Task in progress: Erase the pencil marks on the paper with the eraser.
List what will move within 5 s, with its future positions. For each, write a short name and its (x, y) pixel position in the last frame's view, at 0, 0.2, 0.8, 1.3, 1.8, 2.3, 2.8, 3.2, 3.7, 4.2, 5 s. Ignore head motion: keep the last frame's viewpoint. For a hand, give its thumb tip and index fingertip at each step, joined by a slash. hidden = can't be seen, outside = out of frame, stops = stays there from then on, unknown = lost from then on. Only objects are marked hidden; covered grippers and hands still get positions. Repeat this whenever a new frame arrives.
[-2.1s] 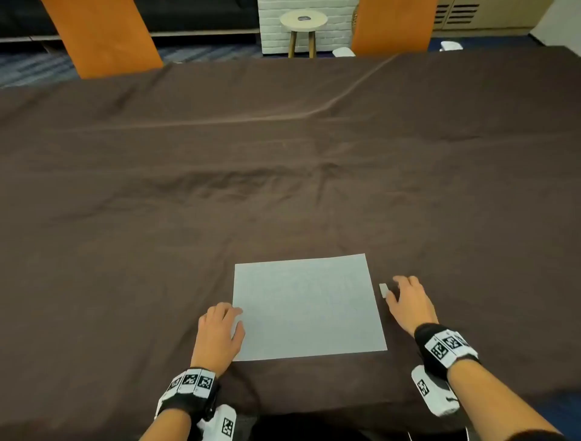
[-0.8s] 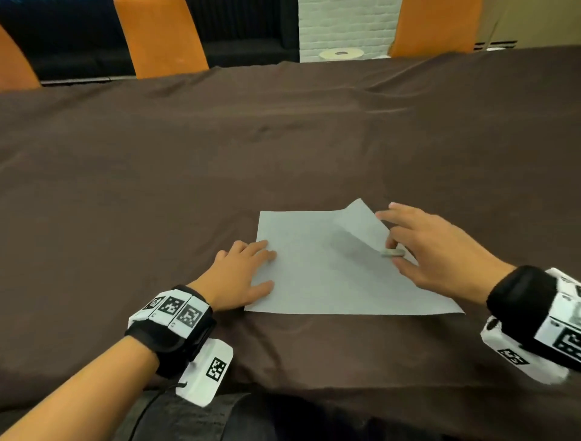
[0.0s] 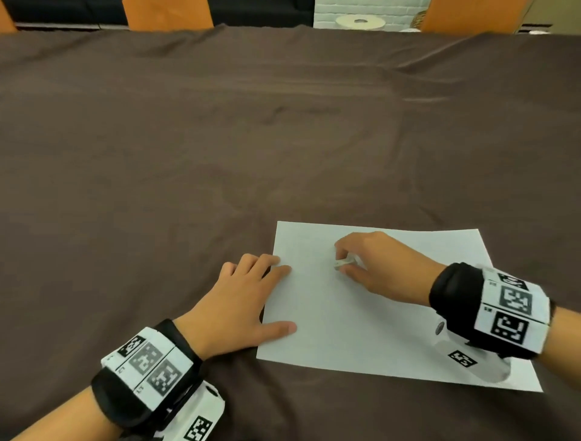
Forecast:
small white eraser: (345, 262) (343, 261) (349, 266) (293, 237) (294, 234) (293, 228) (288, 235) (291, 231) (286, 262) (289, 249) (294, 242)
left hand: (298, 325)/(292, 268) (290, 303)/(291, 265) (288, 285)/(291, 244) (284, 291)/(283, 238) (282, 293)/(278, 235) (282, 292)/(278, 229) (281, 293)/(278, 227) (282, 294)/(278, 229) (282, 294)/(278, 228) (282, 294)/(280, 228) (278, 295)/(282, 231)
right hand: (340, 264)/(340, 265) (340, 265)/(341, 266) (346, 272)/(339, 265) (289, 240)/(290, 241) (287, 236)/(288, 235) (287, 228)/(289, 226) (281, 236)/(280, 235) (283, 231)/(284, 230) (288, 270)/(292, 269) (285, 247)/(290, 241) (289, 243)/(292, 234)

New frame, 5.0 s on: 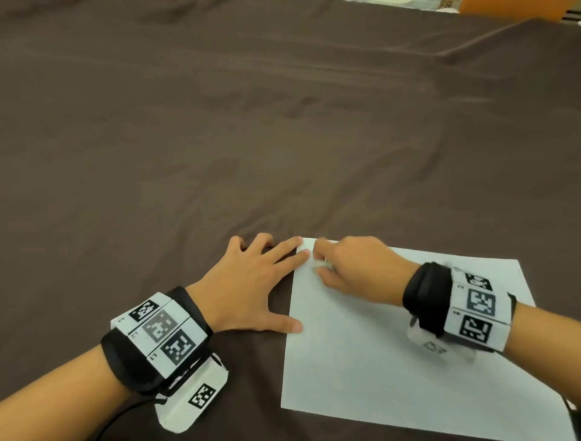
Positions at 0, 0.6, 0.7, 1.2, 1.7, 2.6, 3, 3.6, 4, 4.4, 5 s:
small white eraser: (321, 264) (317, 278) (329, 251) (314, 290) (311, 255) (314, 282) (324, 268) (315, 320) (325, 283) (332, 253) (319, 258)
right hand: (316, 264)/(318, 252) (313, 278)/(311, 262) (325, 250)/(328, 241) (310, 290)/(311, 278) (306, 255)/(308, 244) (308, 282)/(312, 272) (320, 271)/(324, 260) (309, 323)/(314, 308) (322, 280)/(326, 267) (330, 252)/(333, 241) (316, 257)/(320, 243)

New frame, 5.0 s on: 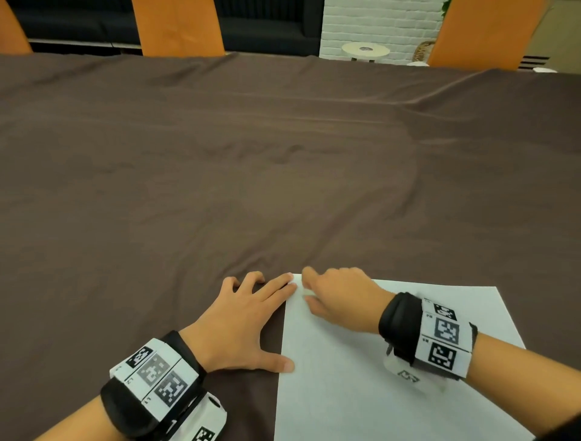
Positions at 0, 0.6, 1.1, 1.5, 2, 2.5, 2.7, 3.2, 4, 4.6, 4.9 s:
small white eraser: (309, 293) (302, 318) (323, 291) (314, 284) (301, 316) (303, 332) (305, 335) (303, 351) (317, 314) (310, 311) (309, 316)
white sheet of paper: (405, 364) (405, 364) (405, 364) (405, 364) (405, 364) (405, 364) (405, 364) (405, 364) (397, 328) (401, 337) (401, 337)
left hand: (296, 365)/(297, 280) (295, 367)/(296, 283) (295, 365)/(296, 281) (295, 365)/(296, 278) (295, 367)/(298, 282) (294, 365)/(295, 283) (293, 370)/(297, 284) (291, 382)/(297, 283) (297, 380)/(295, 290) (298, 389)/(295, 290) (299, 388)/(296, 290)
right hand: (306, 292)/(309, 278) (298, 315)/(295, 295) (321, 291)/(324, 276) (314, 285)/(312, 270) (296, 312)/(289, 290) (297, 332)/(294, 311) (300, 333)/(294, 310) (298, 351)/(295, 331) (317, 318)/(315, 309) (301, 311)/(301, 300) (300, 318)/(300, 306)

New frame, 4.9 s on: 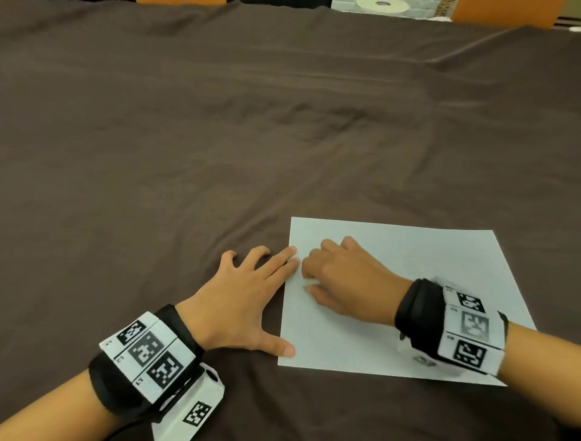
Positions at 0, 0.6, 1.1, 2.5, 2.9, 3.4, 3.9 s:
small white eraser: (310, 282) (308, 307) (315, 279) (315, 339) (313, 343) (312, 275) (306, 302)
left hand: (298, 351)/(298, 256) (296, 352)/(297, 256) (297, 353)/(297, 254) (302, 370)/(304, 267) (301, 369)/(297, 262) stops
right hand: (301, 283)/(301, 272) (299, 307)/(298, 297) (306, 280)/(302, 268) (307, 340)/(303, 323) (304, 345)/(302, 330) (305, 273)/(306, 265) (297, 299)/(293, 285)

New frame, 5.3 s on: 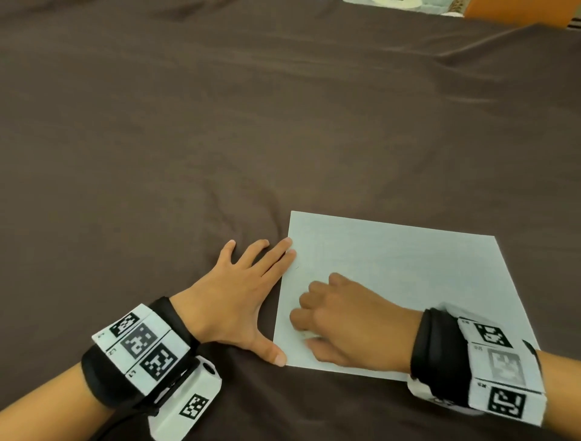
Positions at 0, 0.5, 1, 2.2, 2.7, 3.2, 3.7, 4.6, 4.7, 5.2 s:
small white eraser: (310, 335) (316, 289) (309, 341) (309, 254) (330, 270) (322, 248) (310, 235) (311, 240) (308, 264) (319, 239)
white sheet of paper: (400, 299) (400, 299) (400, 299) (400, 299) (400, 299) (403, 314) stops
left hand: (288, 361)/(292, 247) (288, 361)/(293, 247) (287, 361)/(292, 246) (289, 361)/(291, 245) (294, 356)/(291, 246) (297, 321)/(295, 241) stops
right hand: (298, 335)/(297, 321) (304, 288)/(306, 278) (300, 340)/(297, 325) (303, 254)/(309, 252) (327, 272)/(325, 267) (315, 249)/(317, 246) (304, 235)/(310, 236) (304, 238)/(308, 239) (302, 263)/(304, 262) (314, 236)/(315, 236)

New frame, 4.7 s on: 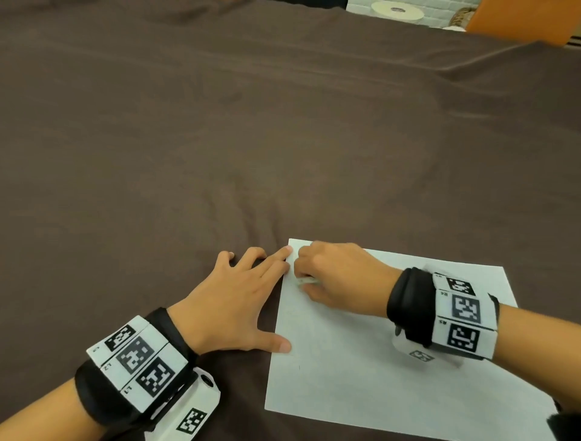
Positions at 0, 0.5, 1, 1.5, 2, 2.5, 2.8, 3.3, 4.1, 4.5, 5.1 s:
small white eraser: (307, 280) (319, 254) (314, 266) (317, 263) (328, 254) (320, 271) (318, 279) (326, 268) (319, 280) (315, 276) (312, 295)
left hand: (295, 347)/(291, 264) (294, 344)/(296, 253) (296, 344)/(292, 258) (295, 345)/(292, 257) (296, 345)/(287, 263) (296, 343)/(289, 260) (296, 345)/(288, 260) (296, 346)/(289, 261) (296, 345)/(295, 253) (295, 346)/(298, 252) (294, 346)/(293, 257)
right hand: (301, 280)/(303, 278) (314, 251)/(315, 251) (308, 263)/(318, 261) (311, 262)/(322, 262) (325, 254)/(333, 255) (317, 272)/(326, 271) (314, 280)/(323, 279) (322, 269)/(332, 267) (317, 282)/(327, 283) (312, 277)/(320, 277) (310, 295)/(313, 294)

